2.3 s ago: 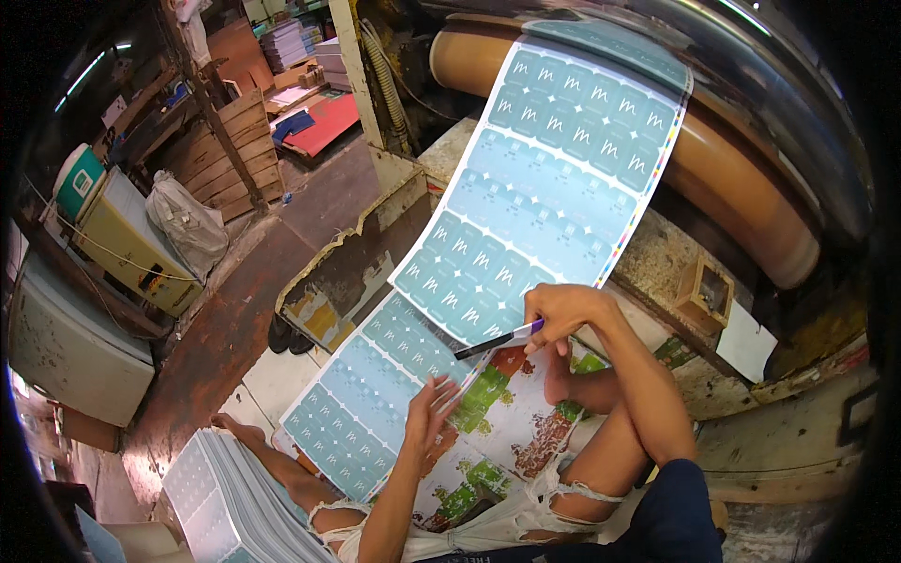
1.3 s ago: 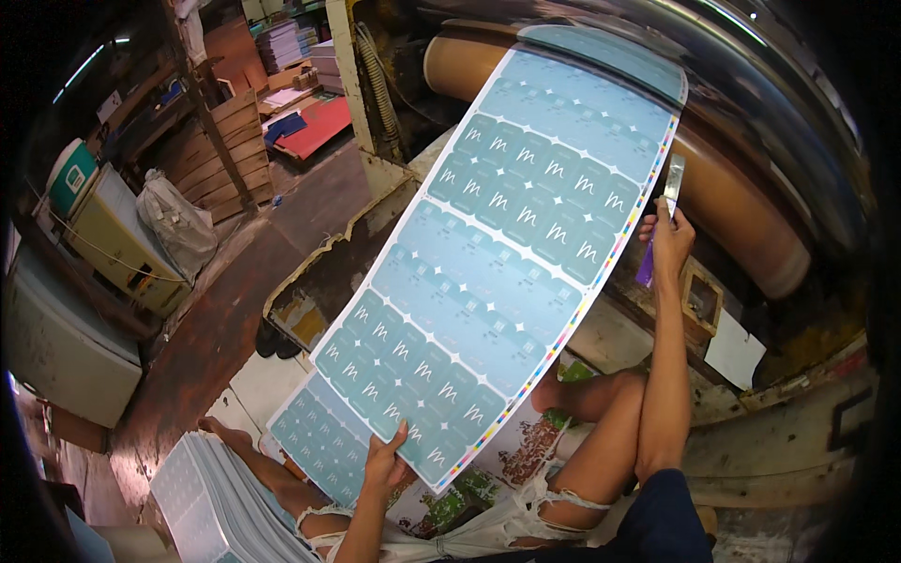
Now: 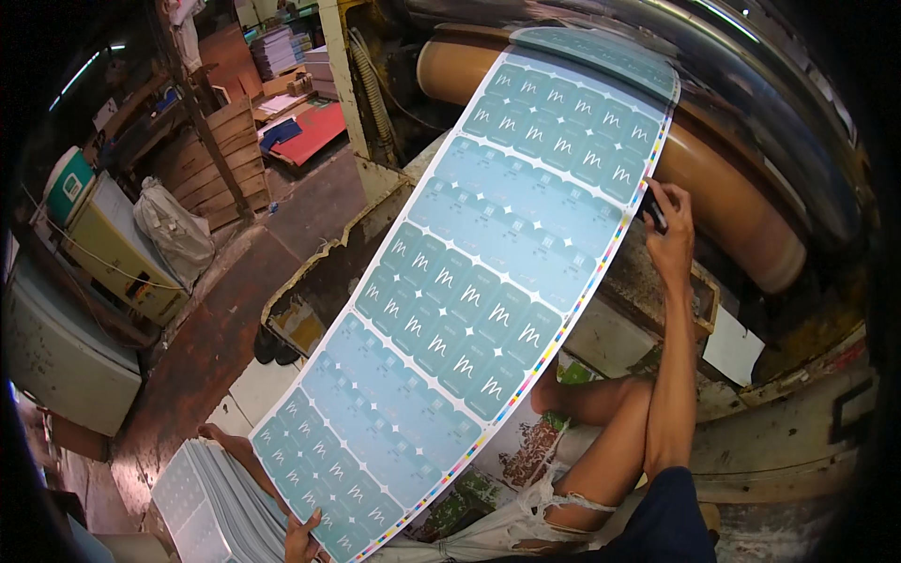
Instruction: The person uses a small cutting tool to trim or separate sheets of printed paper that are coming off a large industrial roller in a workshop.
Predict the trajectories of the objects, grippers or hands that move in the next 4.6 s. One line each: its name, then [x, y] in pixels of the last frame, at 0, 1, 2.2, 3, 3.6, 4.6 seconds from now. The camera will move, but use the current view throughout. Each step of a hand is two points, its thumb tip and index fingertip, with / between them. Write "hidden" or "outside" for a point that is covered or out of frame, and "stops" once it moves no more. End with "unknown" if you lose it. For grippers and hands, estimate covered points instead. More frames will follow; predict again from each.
purple-handled cutter knife: [655, 211] [523, 341] [406, 475] [596, 326] [614, 281] [563, 320]
teal and blue printed sheet: [429, 345] [342, 440] [277, 491] [277, 491] [277, 491] hidden
teal and blue printed sheet: [566, 120] [478, 262] [378, 414] [401, 387] [391, 375] [375, 428]
teal and blue printed sheet: hidden hidden hidden hidden [522, 142] [509, 221]
left hand: [318, 513]/[312, 500] [262, 535]/[258, 527] [362, 450]/[388, 441] [365, 480]/[368, 473] [338, 493]/[336, 481] [295, 543]/[290, 530]
right hand: [652, 215]/[655, 179] [528, 358]/[523, 352] [425, 486]/[438, 481] [587, 310]/[580, 313] [617, 270]/[612, 260] [585, 324]/[557, 290]

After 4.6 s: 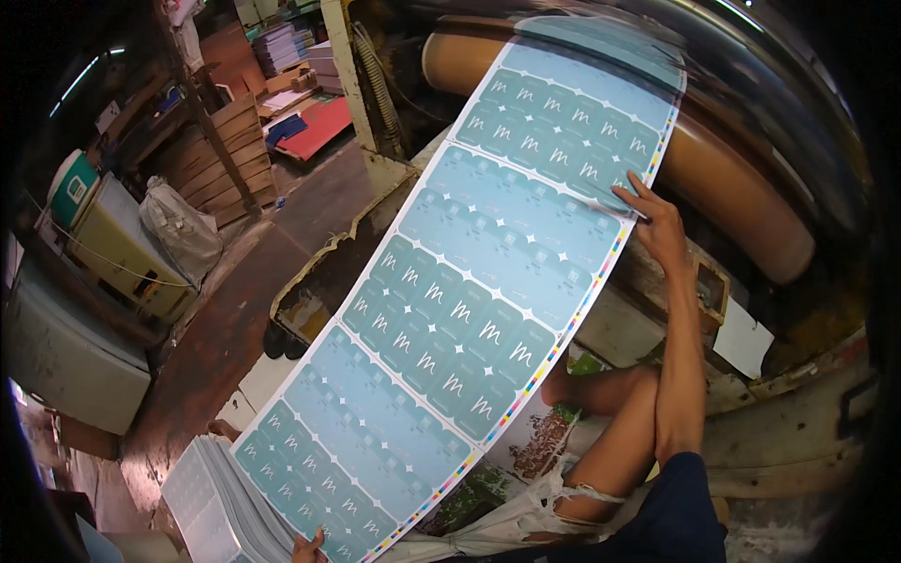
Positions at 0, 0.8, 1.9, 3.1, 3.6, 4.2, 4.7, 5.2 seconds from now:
purple-handled cutter knife: [626, 213] [553, 256] [500, 308] [592, 213] [664, 178] [622, 178] [633, 154] [609, 175]
teal and blue printed sheet: [429, 359] [361, 410] [372, 395] [372, 395] hidden hidden hidden hidden
teal and blue printed sheet: [570, 124] [539, 175] [510, 222] [483, 270] [470, 280] [447, 320] [453, 335] [395, 361]
teal and blue printed sheet: hidden hidden hidden hidden [587, 77] [581, 100] stops
left hand: [318, 532]/[310, 518] [303, 493]/[297, 486] [438, 459]/[448, 438] [369, 452]/[364, 436] [349, 469]/[344, 451] [329, 494]/[323, 480] [339, 510]/[331, 495] [302, 472]/[292, 467]
right hand: [644, 218]/[621, 180] [564, 274]/[554, 268] [511, 325]/[513, 318] [596, 215]/[589, 196] [665, 162]/[658, 162] [645, 188]/[627, 143] [651, 168]/[629, 151] [627, 185]/[609, 173]

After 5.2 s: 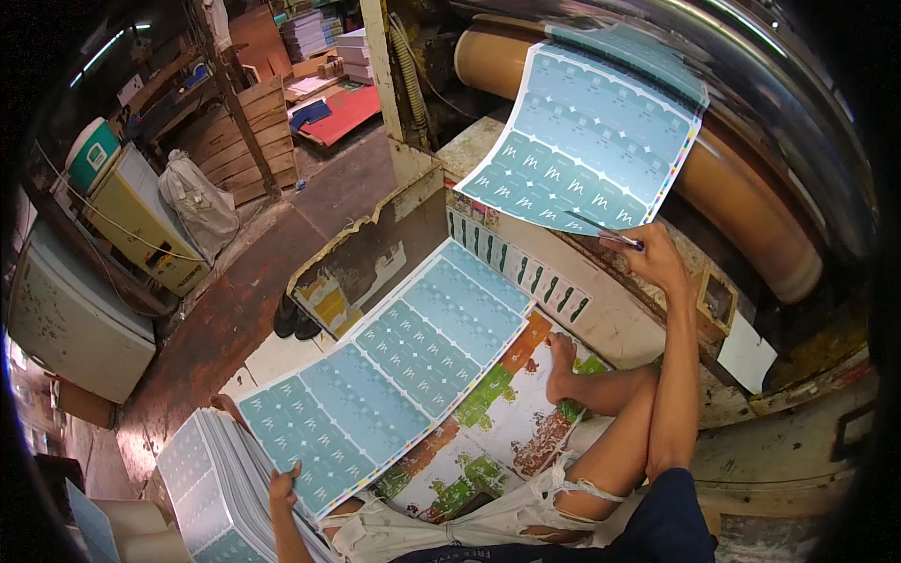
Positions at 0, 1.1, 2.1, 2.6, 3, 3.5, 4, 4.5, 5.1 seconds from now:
purple-handled cutter knife: [608, 232] [505, 362] [688, 224] [677, 243] [673, 242] [693, 248] [673, 187] [487, 405] [394, 478]
teal and blue printed sheet: [394, 373] [343, 392] [343, 392] [343, 392] hidden hidden hidden hidden hidden
teal and blue printed sheet: [591, 141] [543, 208] [526, 240] [464, 318] [467, 319] [462, 326] [453, 347] [355, 422] [327, 433]
teal and blue printed sheet: hidden hidden hidden [601, 120] [601, 120] [601, 120] [607, 110] [389, 366] [326, 435]
left hand: [301, 463]/[294, 457] [475, 341]/[476, 330] [416, 414]/[407, 398] [346, 476]/[340, 456] [344, 485]/[337, 466] [332, 491]/[326, 477] [329, 513]/[318, 502] [295, 481]/[292, 475] [308, 493]/[268, 486]
right hand: [626, 245]/[609, 230] [534, 379]/[539, 372] [706, 197]/[680, 207] [685, 221]/[674, 220] [673, 225]/[665, 230] [681, 236]/[692, 212] [682, 196]/[665, 181] [502, 422]/[484, 404] [404, 490]/[392, 474]

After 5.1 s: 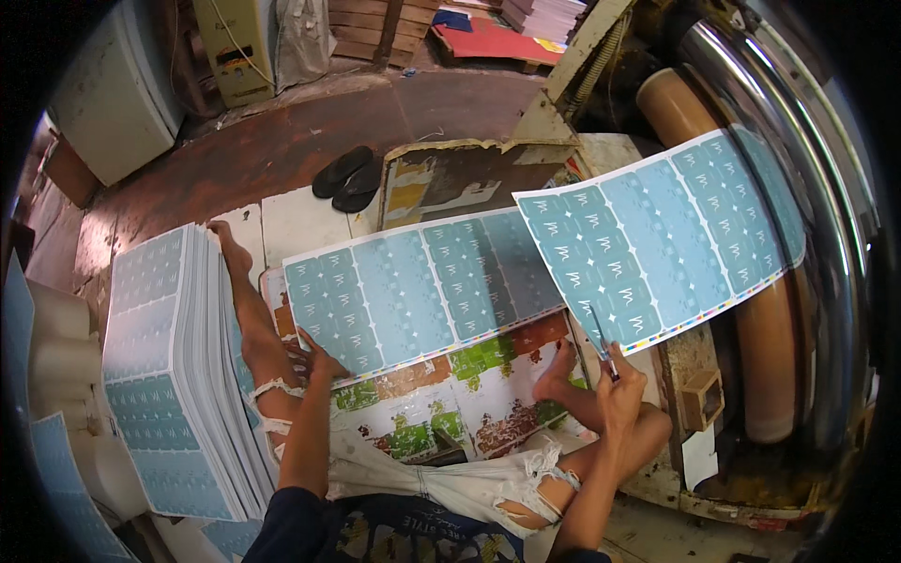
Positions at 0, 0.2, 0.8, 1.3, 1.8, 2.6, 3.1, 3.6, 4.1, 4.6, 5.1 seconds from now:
purple-handled cutter knife: [604, 346] [606, 340] [578, 359] [573, 350] [797, 279] [778, 262] [751, 264] [694, 296] [659, 303] [648, 323] [605, 370]
teal and blue printed sheet: [429, 289] [428, 286] [425, 282] [417, 272] [417, 272] hidden hidden hidden hidden hidden hidden
teal and blue printed sheet: [655, 242] [666, 234] [687, 212] [716, 209] [723, 217] [697, 223] [528, 283] [494, 282] [524, 272] [520, 265] [522, 262]
teal and blue printed sheet: hidden hidden hidden hidden [786, 173] [778, 176] [744, 192] [720, 216] [720, 221] [711, 228] [696, 237]
left hand: [344, 355]/[295, 325] [315, 367]/[309, 324] [433, 348]/[405, 305] [540, 311]/[526, 301] [513, 323]/[501, 304] [442, 354]/[425, 335] [286, 378]/[275, 360] [330, 331]/[322, 321] [357, 358]/[314, 316] [346, 377]/[320, 328] [390, 369]/[362, 321]
right hand: [608, 364]/[608, 340] [605, 362]/[605, 337] [586, 363]/[576, 343] [588, 368]/[577, 358] [802, 270]/[794, 271] [785, 270]/[789, 237] [753, 283]/[747, 267] [695, 320]/[696, 301] [666, 321]/[664, 313] [648, 329]/[642, 319] [613, 381]/[601, 348]

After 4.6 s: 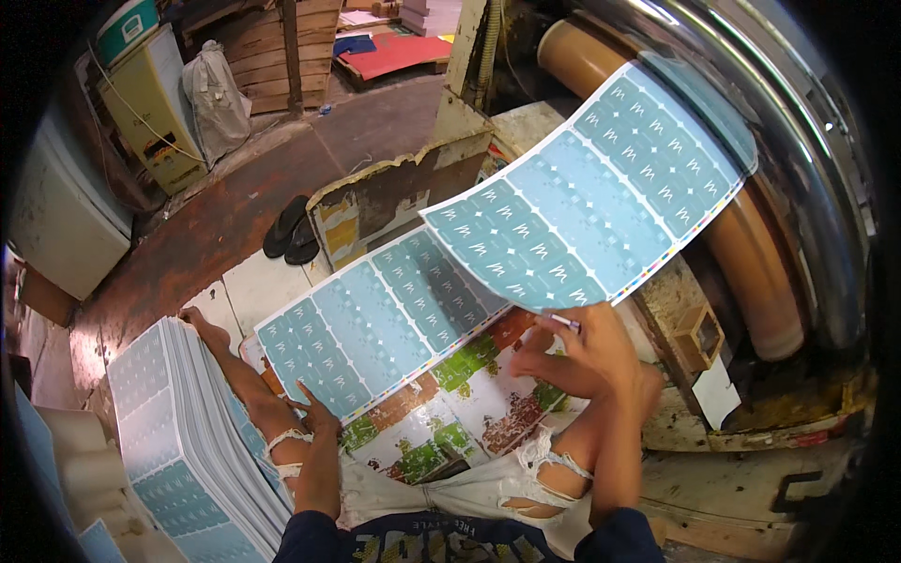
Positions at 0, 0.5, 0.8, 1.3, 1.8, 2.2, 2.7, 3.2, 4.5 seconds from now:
purple-handled cutter knife: [555, 318] [517, 376] [458, 408] [630, 247] [656, 235] [660, 227] [688, 218] [678, 249] [597, 380]
teal and blue printed sheet: [380, 317] [363, 323] [363, 323] [363, 323] hidden hidden hidden hidden hidden
teal and blue printed sheet: [591, 204] [569, 223] [559, 234] [505, 224] [458, 239] [449, 258] [416, 314] [424, 307] [425, 311]
teal and blue printed sheet: hidden hidden hidden [657, 123] [657, 123] [648, 135] [663, 142] [656, 160] [648, 187]
left hand: [328, 419]/[294, 383] [367, 402]/[328, 367] [413, 342]/[411, 331] [344, 348]/[336, 328] [293, 369]/[288, 349] [283, 394]/[276, 374] [276, 423]/[267, 412] [331, 371]/[326, 362] [540, 280]/[550, 272]
right hand: [555, 325]/[548, 315] [528, 384]/[509, 355] [483, 414]/[472, 387] [633, 255]/[627, 246] [661, 223]/[652, 227] [670, 237]/[679, 208] [694, 242]/[684, 222] [685, 274]/[677, 244] [613, 391]/[601, 343]

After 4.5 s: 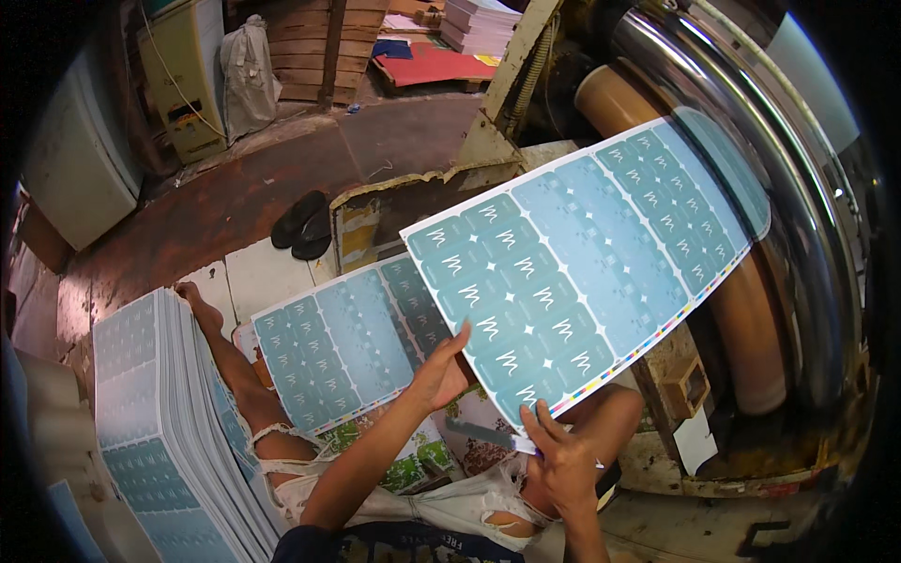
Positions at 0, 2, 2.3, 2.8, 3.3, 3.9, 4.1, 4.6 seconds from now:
purple-handled cutter knife: [518, 443] [680, 282] [681, 282] [688, 248] [653, 251] [619, 259] [600, 265] [528, 321]
teal and blue printed sheet: [584, 260] [490, 276] [468, 301] [414, 313] [419, 287] [436, 276] [429, 277] [578, 161]
teal and blue printed sheet: hidden [672, 165] [675, 185] [668, 172] [669, 175] [677, 188] [662, 193] [639, 213]
left hand: [474, 332]/[489, 323] [263, 400]/[253, 380] [255, 419]/[247, 400] [228, 419]/[223, 404] [277, 357]/[271, 349] [316, 409]/[290, 358] [320, 409]/[275, 361] [469, 344]/[448, 351]
right hand: [535, 456]/[527, 407] [681, 280]/[683, 278] [691, 289]/[696, 250] [691, 277]/[681, 249] [659, 273]/[650, 257] [625, 278]/[624, 275] [609, 283]/[614, 287] [557, 340]/[556, 328]

